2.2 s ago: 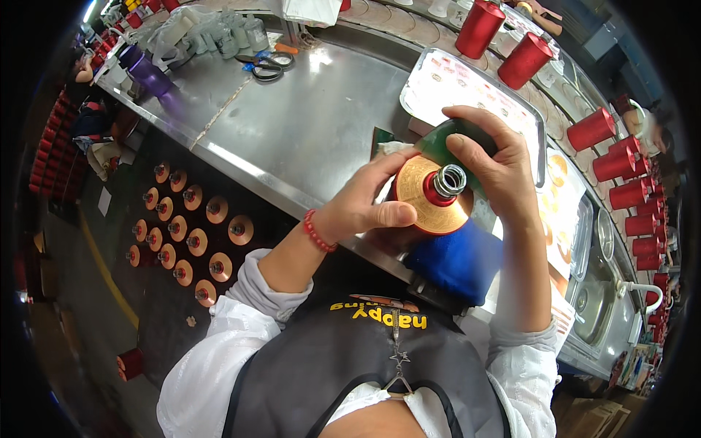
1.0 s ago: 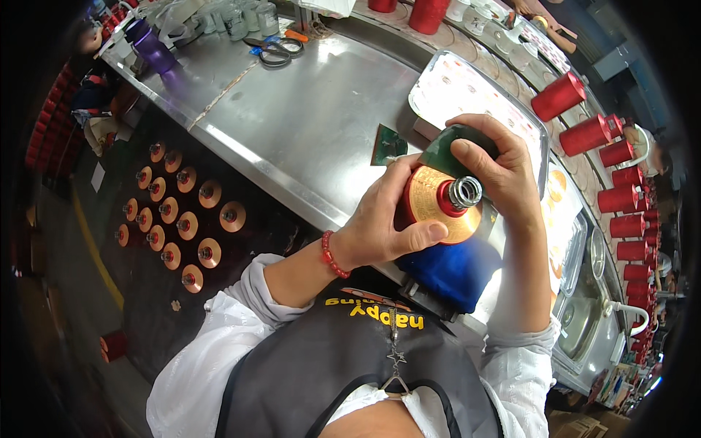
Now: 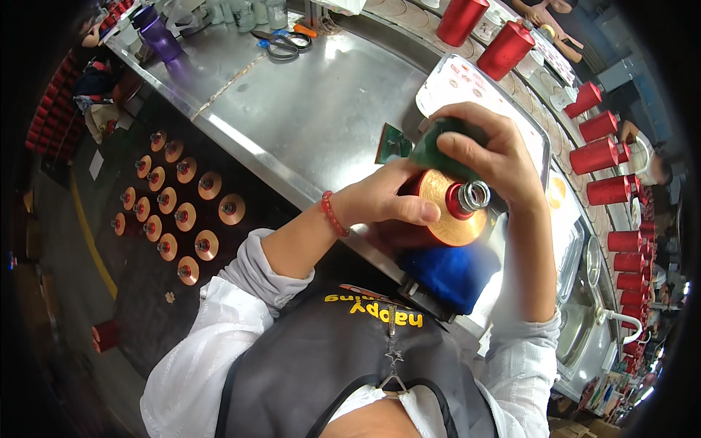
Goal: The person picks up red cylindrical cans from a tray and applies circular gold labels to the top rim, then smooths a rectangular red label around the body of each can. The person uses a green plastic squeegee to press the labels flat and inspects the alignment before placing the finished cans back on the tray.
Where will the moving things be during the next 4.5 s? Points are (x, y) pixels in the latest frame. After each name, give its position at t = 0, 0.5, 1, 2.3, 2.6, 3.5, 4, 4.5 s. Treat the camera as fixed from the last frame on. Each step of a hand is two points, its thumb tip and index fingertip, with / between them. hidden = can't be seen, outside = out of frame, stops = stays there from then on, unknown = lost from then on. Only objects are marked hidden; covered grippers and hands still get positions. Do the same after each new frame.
red bottle with gold shoulder: (438, 214) (446, 213) (439, 218) (443, 208) (446, 209) (448, 213) (485, 266) (493, 256)
green plastic squeegee: (442, 146) (480, 148) (464, 276) (483, 252) (502, 202) hidden hidden hidden
left hand: (438, 216)/(462, 175) (442, 215)/(469, 177) (425, 240)/(453, 162) (454, 246)/(420, 165) (450, 253)/(425, 167) (436, 261)/(432, 173) (521, 240)/(505, 224) (518, 231)/(496, 193)
right hand: (447, 138)/(443, 116) (480, 144)/(475, 131) (481, 270)/(495, 268) (479, 254)/(489, 242) (501, 190)/(502, 183) (439, 250)/(464, 208) (514, 277)/(513, 249) (560, 204)/(556, 187)

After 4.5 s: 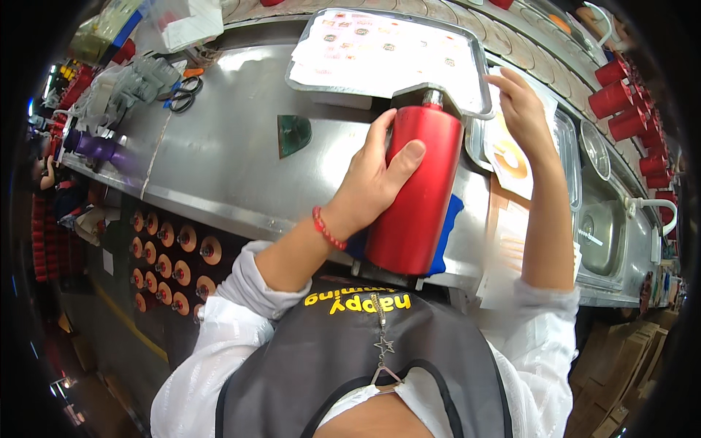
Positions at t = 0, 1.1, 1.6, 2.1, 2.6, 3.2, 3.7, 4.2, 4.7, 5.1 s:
gold-lettered 1698 body label: hidden (476, 36) (475, 184) (418, 182) (414, 190) (411, 199) (412, 196) (412, 198) (413, 192) (415, 192)
left hand: (418, 147)/(395, 118) (400, 232)/(384, 136) (367, 266)/(368, 161) (403, 242)/(376, 160) (411, 173)/(380, 114) (422, 190)/(418, 124) (413, 186)/(414, 123) (417, 188)/(422, 131) (404, 233)/(421, 150) unknown
right hand: (501, 90)/(486, 75) (488, 21)/(495, 19) (559, 122)/(545, 98) (434, 123)/(447, 118) (452, 140)/(457, 113) (425, 181)/(436, 132) (440, 173)/(447, 126) (430, 183)/(435, 138) (418, 222)/(433, 161) (416, 224)/(434, 164)

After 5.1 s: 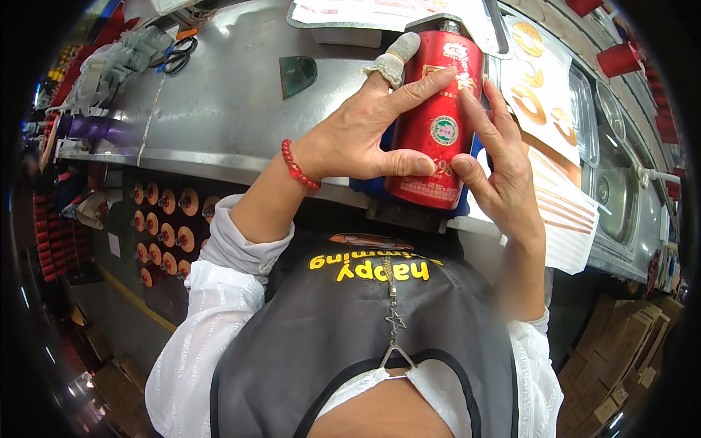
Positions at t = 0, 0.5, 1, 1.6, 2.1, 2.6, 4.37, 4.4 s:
green plastic squeegee: (297, 76) (297, 76) (297, 76) (297, 76) (297, 76) (297, 76) (415, 71) (414, 74)
right hand: (446, 158)/(463, 94) (447, 141)/(463, 81) (448, 144)/(464, 79) (444, 195)/(473, 99) (445, 200)/(471, 96) (446, 203)/(473, 96) (475, 74)/(479, 74) (475, 74)/(478, 74)

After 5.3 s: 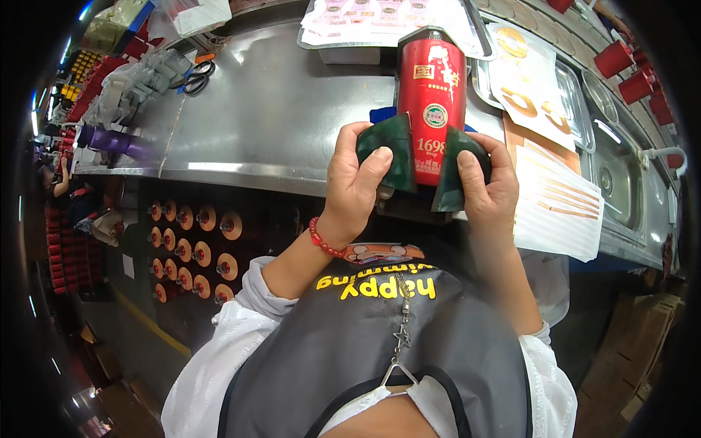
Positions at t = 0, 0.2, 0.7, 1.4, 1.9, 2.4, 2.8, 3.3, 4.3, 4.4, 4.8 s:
green plastic squeegee: (458, 166) (473, 171) (478, 145) (459, 42) (508, 112) (468, 164) (478, 178) (434, 161) hidden hidden hidden
green plastic squeegee: (389, 151) (368, 152) (366, 149) (336, 133) stops
gold-lettered 1698 body label: (435, 112) (435, 112) (435, 112) (435, 112) (437, 91) (426, 116) (453, 119) (453, 99) (427, 116) (421, 110) (421, 112)
thin gold strip label: hidden hidden hidden hidden hidden hidden hidden hidden (567, 218) (548, 212) (534, 211)
left hand: (384, 152)/(380, 128) (373, 150)/(373, 127) (364, 148)/(363, 131) (414, 156)/(426, 110) (449, 158)/(463, 130) (414, 190)/(390, 116) (421, 185)/(401, 108) (421, 187)/(401, 113) (415, 179)/(406, 99) (420, 189)/(393, 96) (420, 188)/(406, 104)
right hand: (461, 151)/(465, 137) (470, 154)/(475, 142) (462, 153)/(469, 140) (453, 37)/(460, 35) (510, 93)/(505, 94) (472, 141)/(466, 142) (473, 166)/(472, 159) (435, 144)/(445, 138) (553, 218)/(555, 206) (551, 218)/(553, 207) (547, 222)/(550, 222)

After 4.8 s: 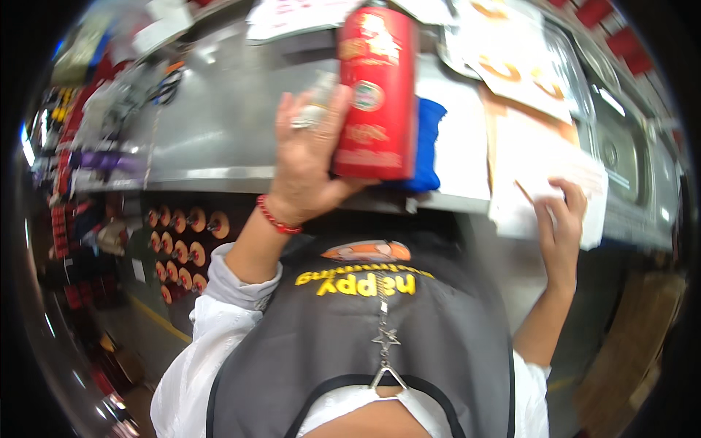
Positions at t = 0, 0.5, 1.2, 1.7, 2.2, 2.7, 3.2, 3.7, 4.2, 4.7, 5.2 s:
gold-lettered 1698 body label: (368, 94) (376, 93) (376, 121) (372, 95) stops
thin gold strip label: (526, 194) (461, 184) (448, 166) (400, 201) (377, 174) (370, 175) (374, 172) (377, 172) (385, 172) (386, 174) (379, 173)
left hand: (381, 180)/(347, 89) (370, 193)/(373, 128) (395, 125)/(426, 92) (388, 214)/(374, 195) (351, 168)/(341, 173) (343, 171)/(343, 179) (328, 158)/(345, 173) (339, 157)/(348, 174) (340, 161)/(349, 173) (354, 170)/(346, 171) (352, 170)/(346, 173)
right hand: (541, 206)/(544, 207) (491, 197)/(495, 193) (479, 182)/(476, 174) (412, 201)/(425, 195) (400, 173)/(422, 173) (391, 191)/(403, 158) (400, 183)/(420, 178) (409, 172)/(426, 173) (427, 173)/(438, 178) (422, 172)/(433, 178) (407, 175)/(432, 179)

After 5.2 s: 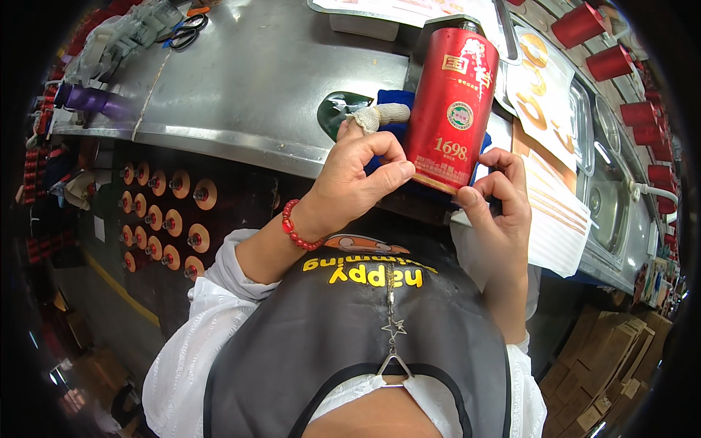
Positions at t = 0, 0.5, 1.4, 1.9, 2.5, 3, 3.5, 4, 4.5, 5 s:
gold-lettered 1698 body label: (460, 113) (460, 113) (460, 113) (460, 113) (460, 113) (460, 113) (460, 113) (460, 113) (459, 112) (446, 102)
thin gold strip label: (435, 183) (436, 183) (437, 184) (437, 183) (436, 183) (437, 182) (442, 181) (455, 191) (451, 192) (446, 189)
left hand: (411, 173)/(400, 173) (412, 176)/(398, 173) (416, 173)/(398, 173) (414, 174)/(396, 171) (408, 171)/(401, 167) (404, 170)/(397, 165) (394, 200)/(406, 164) (410, 203)/(434, 201) (414, 189)/(437, 181) (429, 186)/(455, 160)
right hand: (456, 190)/(473, 198) (457, 187)/(473, 196) (455, 188)/(471, 196) (454, 189)/(471, 197) (460, 188)/(475, 197) (463, 188)/(480, 198) (466, 189)/(481, 198) (491, 181)/(467, 198) (472, 203)/(478, 206) (481, 204)/(486, 212)

